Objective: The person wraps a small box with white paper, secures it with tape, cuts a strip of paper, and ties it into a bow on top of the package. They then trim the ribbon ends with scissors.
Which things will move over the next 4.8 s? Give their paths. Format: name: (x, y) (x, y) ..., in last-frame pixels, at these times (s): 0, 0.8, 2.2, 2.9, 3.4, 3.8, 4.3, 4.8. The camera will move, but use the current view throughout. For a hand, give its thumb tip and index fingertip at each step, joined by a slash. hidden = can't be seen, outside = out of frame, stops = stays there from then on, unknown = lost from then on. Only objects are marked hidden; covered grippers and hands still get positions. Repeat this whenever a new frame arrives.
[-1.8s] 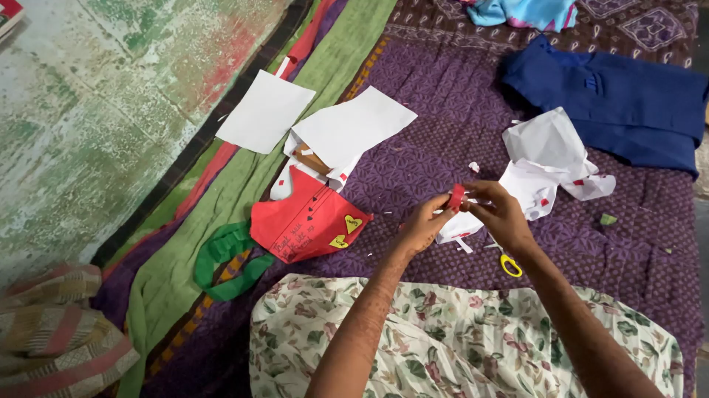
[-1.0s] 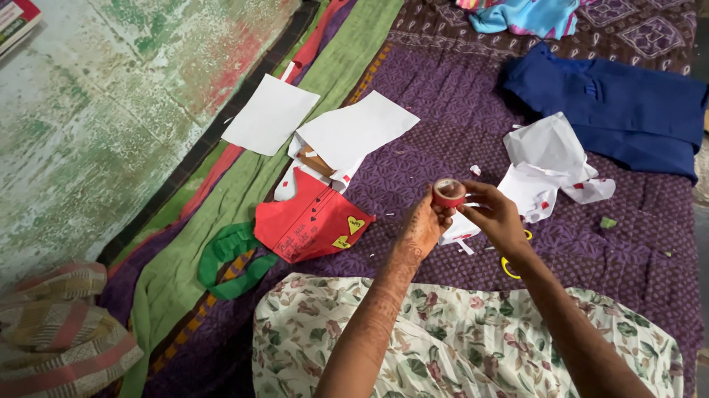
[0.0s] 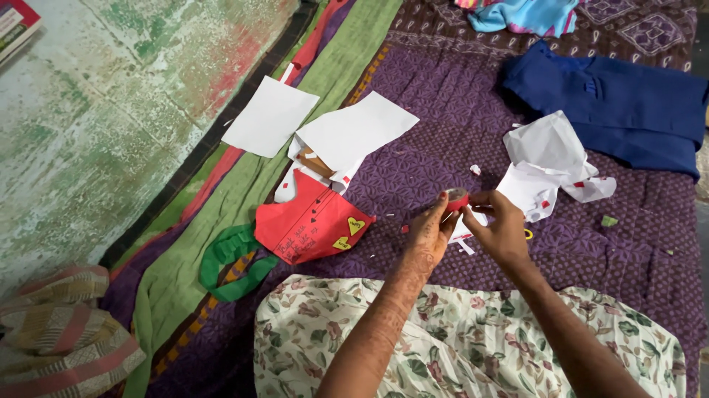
red tape roll: (455, 200) (449, 197) (453, 199) (454, 203) (451, 199) (448, 204) (423, 215) (430, 214)
left hand: (441, 196)/(452, 200) (437, 194)/(450, 199) (438, 200)/(453, 199) (442, 198)/(451, 201) (444, 199)/(453, 198) (442, 203)/(448, 205) (414, 213)/(421, 213) (427, 210)/(432, 213)
right hand: (464, 209)/(473, 199) (479, 205)/(481, 200) (465, 213)/(470, 195) (467, 200)/(471, 195) (465, 206)/(472, 202) (460, 204)/(463, 207) (469, 207)/(454, 212) (448, 213)/(449, 208)

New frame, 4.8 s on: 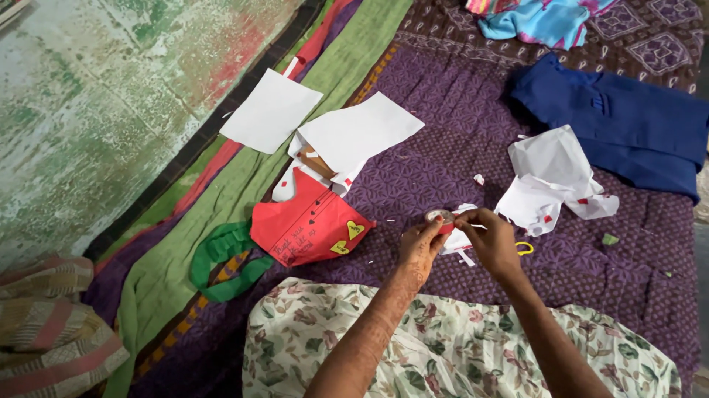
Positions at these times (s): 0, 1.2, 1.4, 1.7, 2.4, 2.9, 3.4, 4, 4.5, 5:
red tape roll: (441, 222) (447, 226) (451, 221) (452, 225) (439, 223) (451, 230) (452, 230) (452, 234) (448, 225) (437, 224)
yellow-handled scissors: (523, 250) (523, 250) (523, 250) (523, 250) (523, 250) (523, 250) (523, 250) (523, 250) (523, 250) (505, 261)
left hand: (438, 218)/(442, 222) (448, 214)/(452, 222) (448, 210)/(455, 218) (448, 215)/(457, 223) (444, 213)/(439, 217) (459, 225)/(457, 226) (460, 228)/(457, 224) (450, 220)/(459, 227) (450, 210)/(454, 218) (435, 212)/(441, 218)
right hand: (460, 223)/(461, 218) (459, 224)/(457, 226) (465, 219)/(461, 220) (468, 222)/(463, 229) (512, 274)/(520, 249) (470, 240)/(465, 242) (474, 237)/(467, 238) (478, 239)/(470, 242) (517, 269)/(513, 239) (507, 276)/(516, 259)

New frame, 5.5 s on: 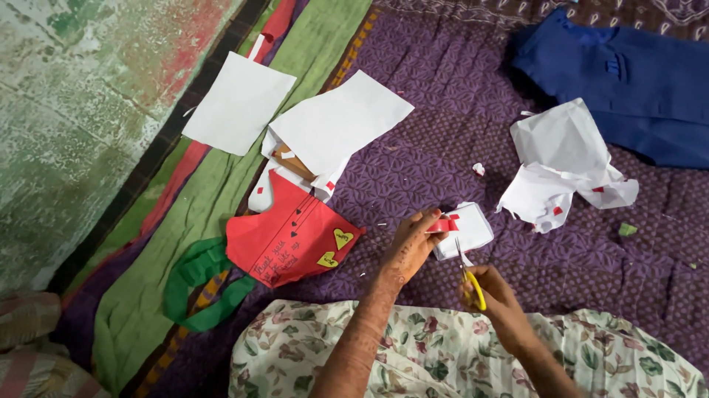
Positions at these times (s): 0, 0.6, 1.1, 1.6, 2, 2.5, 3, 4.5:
yellow-handled scissors: (471, 279) (464, 267) (463, 269) (461, 270) (457, 271) (457, 273) (457, 275) (469, 278)
right hand: (472, 287)/(466, 275) (469, 277)/(465, 264) (467, 275)/(464, 266) (465, 276)/(463, 265) (460, 277)/(469, 274) (452, 278)/(460, 267) (459, 281)/(466, 276) (458, 279)/(465, 276)

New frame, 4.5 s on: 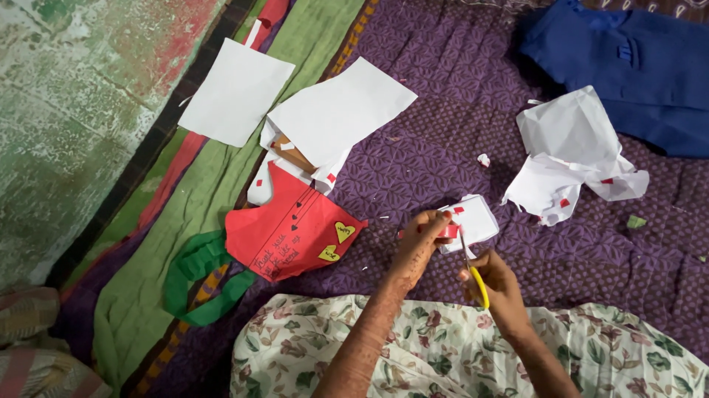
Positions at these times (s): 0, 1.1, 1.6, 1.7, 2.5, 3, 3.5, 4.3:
red tape roll: (445, 232) (446, 221) (451, 222) (449, 223) (379, 203) stops
yellow-handled scissors: (474, 274) (521, 264) stops
small piece of red tape: hidden (460, 219) (477, 228) (479, 229) (539, 243) (536, 254) (501, 250) (508, 258)
left hand: (443, 216)/(448, 220) (454, 210)/(452, 214) (454, 195)/(450, 212) (442, 192)/(450, 208) (385, 202)/(377, 191) (476, 265)/(472, 265) (474, 248)/(470, 242) (477, 254)/(472, 254)
right hand: (462, 274)/(469, 271) (472, 222)/(463, 220) (487, 227)/(478, 228) (490, 230)/(481, 232) (550, 247)/(540, 246) (546, 254)/(534, 254) (507, 252)/(501, 250) (515, 260)/(513, 258)

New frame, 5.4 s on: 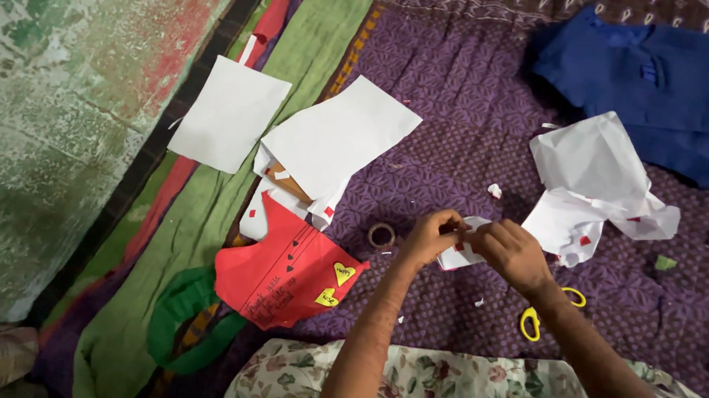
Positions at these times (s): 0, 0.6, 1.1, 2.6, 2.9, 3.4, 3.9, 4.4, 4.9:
left hand: (463, 237)/(463, 229) (458, 232)/(460, 228) (457, 231)/(464, 225) (459, 230)/(461, 223) (460, 229)/(462, 223) (459, 227)/(460, 221) (459, 226)/(461, 222) (473, 269)/(460, 237) (474, 292)/(471, 289)
right hand: (478, 249)/(475, 236) (479, 257)/(466, 243) (477, 250)/(474, 241) (474, 227)/(474, 223) (474, 229)/(474, 225) (480, 224)/(471, 226) (475, 229)/(476, 224) (483, 220)/(479, 222) (482, 222)/(478, 224)

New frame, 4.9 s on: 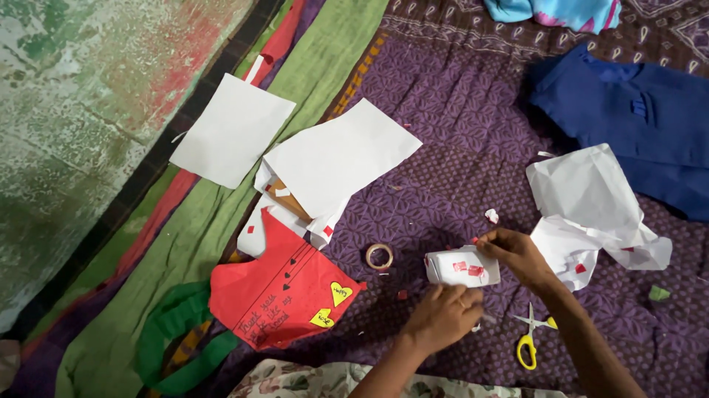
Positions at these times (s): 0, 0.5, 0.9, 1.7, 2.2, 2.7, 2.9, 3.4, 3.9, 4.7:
small box wrapped in white paper: (463, 268) (472, 270) (466, 269) (460, 268) (464, 266) (458, 271) (461, 273) (458, 283) stops
small piece of red tape: (475, 241) (472, 244) (472, 245) (461, 263) (455, 264) hidden hidden hidden hidden hidden
left hand: (474, 318)/(470, 314) (465, 270)/(457, 264) (461, 261)/(452, 255) (456, 258)/(450, 255) (462, 268)/(452, 255) (458, 273)/(450, 251) (439, 249)/(429, 228) (440, 288)/(425, 259) (455, 316)/(454, 289) (350, 252)/(347, 241)
right hand: (483, 246)/(479, 247) (479, 250)/(476, 249) (479, 250)/(478, 249) (482, 283)/(468, 264) (482, 300)/(471, 269) (478, 295)/(478, 253) (481, 286)/(485, 261) (486, 309)/(479, 287) (477, 316)/(469, 280) (541, 325)/(545, 287)

